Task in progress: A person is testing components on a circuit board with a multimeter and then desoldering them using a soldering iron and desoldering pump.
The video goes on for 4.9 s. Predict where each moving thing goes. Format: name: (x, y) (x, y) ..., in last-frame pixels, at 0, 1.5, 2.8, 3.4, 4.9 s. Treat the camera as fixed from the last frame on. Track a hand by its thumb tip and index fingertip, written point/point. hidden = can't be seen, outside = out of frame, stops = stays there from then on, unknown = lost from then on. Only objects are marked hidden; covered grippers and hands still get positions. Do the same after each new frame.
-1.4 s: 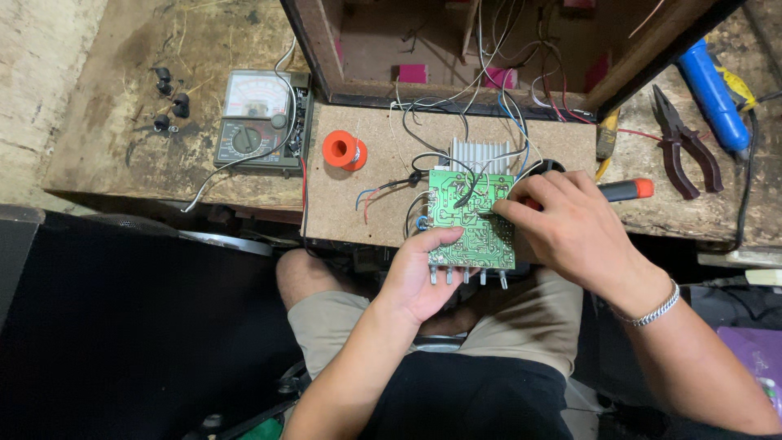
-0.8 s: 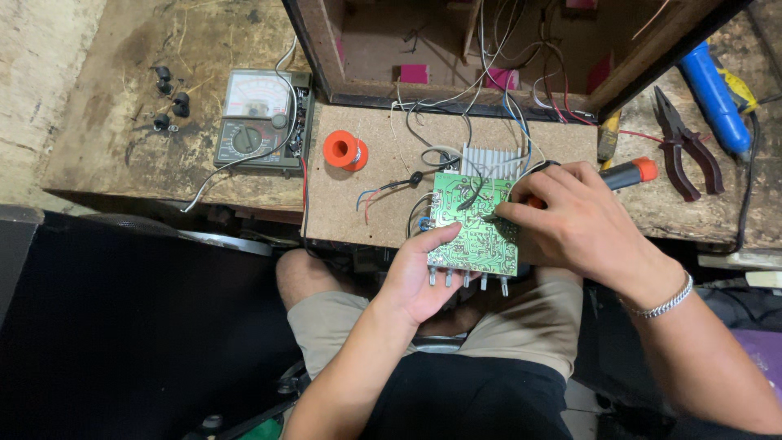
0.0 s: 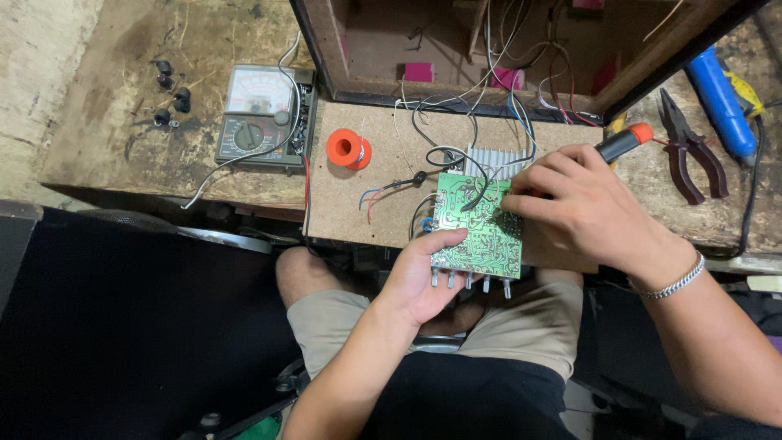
orange and black utility knife: (606, 150) (589, 144) (580, 327) (587, 319) (607, 320)
right hand: (533, 213)/(505, 203) (526, 209)/(501, 209) (513, 238)/(512, 226) (508, 237)/(502, 224) (505, 239)/(507, 241)

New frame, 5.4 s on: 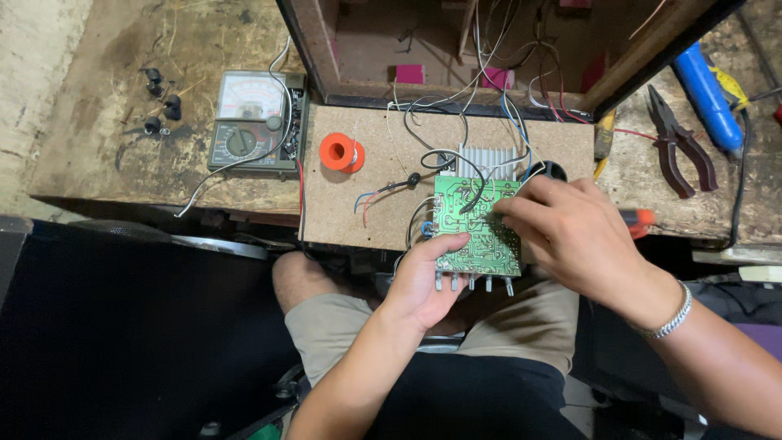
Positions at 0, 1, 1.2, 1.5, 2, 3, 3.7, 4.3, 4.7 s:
left hand: (468, 240)/(471, 222) (467, 240)/(467, 223) (467, 238)/(468, 222) (467, 240)/(467, 222) (468, 242)/(470, 224) (471, 254)/(473, 229) (473, 253)/(468, 230) (474, 252)/(471, 229) (484, 243)/(474, 226)
right hand: (513, 230)/(499, 211) (517, 232)/(504, 217) (513, 233)/(505, 217) (514, 232)/(504, 220) (512, 226)/(507, 219) (512, 227)/(511, 227) (505, 225)/(515, 230) (506, 226)/(515, 234) (502, 221)/(502, 225)

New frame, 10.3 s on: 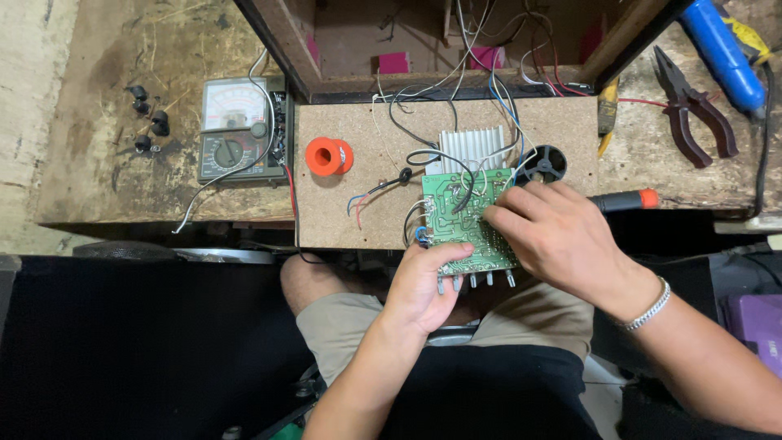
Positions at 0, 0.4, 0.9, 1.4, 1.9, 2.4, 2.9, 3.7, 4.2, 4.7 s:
green circuit board with heatsink: (469, 220) (467, 217) (470, 214) (465, 209) stops
orange and black utility knife: (607, 203) (608, 206) (611, 197) (640, 220) (616, 211) stops
left hand: (482, 241)/(468, 223) (481, 237)/(468, 221) (481, 238)/(470, 220) (467, 242)/(464, 217) (468, 238)/(463, 212) stops
right hand: (502, 216)/(497, 222) (501, 210)/(493, 213) (504, 211)/(497, 216) (520, 234)/(509, 218) (494, 207)/(493, 195) (484, 206)/(480, 192) (484, 206)/(482, 192) (484, 205)/(482, 192) (486, 208)/(482, 194) (490, 210)/(482, 199)

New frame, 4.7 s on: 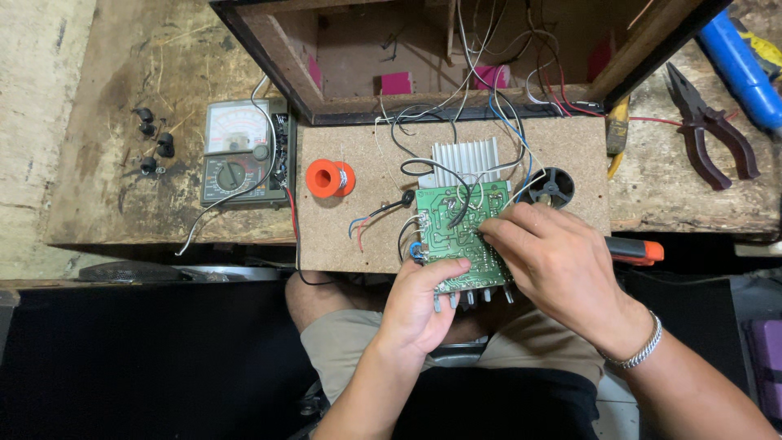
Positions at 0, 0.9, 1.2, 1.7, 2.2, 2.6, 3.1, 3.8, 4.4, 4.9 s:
green circuit board with heatsink: (466, 233) (467, 234) (466, 234) (466, 233) (466, 234) (466, 234) (464, 233) (468, 235) (463, 252) (461, 243)
orange and black utility knife: (623, 249) (619, 258) (620, 258) (619, 257) (620, 257) (621, 257) (622, 252) (740, 140) (661, 80) (661, 80)
left hand: (470, 264)/(467, 236) (471, 262)/(467, 240) (470, 263)/(466, 240) (470, 262)/(463, 239) (470, 263)/(464, 240) (470, 263)/(466, 242) (469, 262)/(464, 239) (442, 268)/(449, 246) (417, 330)/(405, 274) (435, 322)/(409, 272)
right hand: (494, 241)/(486, 230) (489, 237)/(485, 227) (489, 238)/(485, 229) (489, 240)/(485, 230) (489, 240)/(485, 230) (490, 237)/(489, 229) (492, 238)/(484, 232) outside (705, 18)/outside outside

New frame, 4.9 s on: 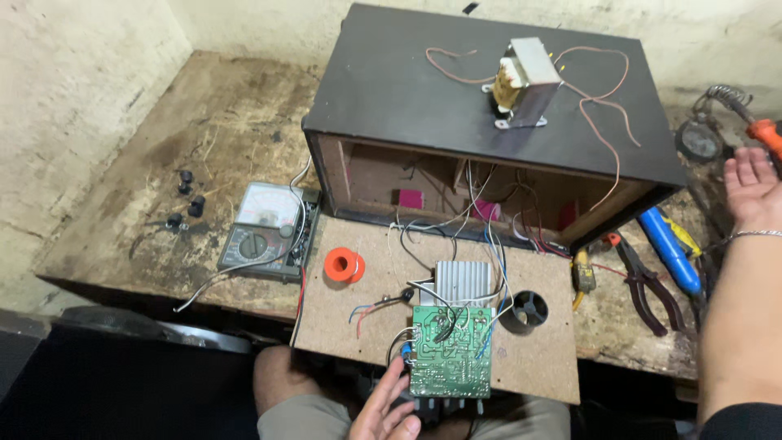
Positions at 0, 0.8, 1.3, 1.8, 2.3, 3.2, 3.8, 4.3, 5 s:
orange solder spool: (343, 265) (343, 265) outside (453, 435) (427, 406) (413, 386) (419, 384) stops
orange-handled soldering iron: (760, 130) (672, 251) (561, 405) (521, 395) (536, 399) outside stops
left hand: (417, 419)/(397, 364) (375, 284)/(342, 240) outside/(485, 420) outside/(480, 401) (460, 406)/(441, 383) (432, 377)/(419, 367) (429, 378)/(420, 366) (431, 376)/(425, 364) (433, 374)/(426, 360)

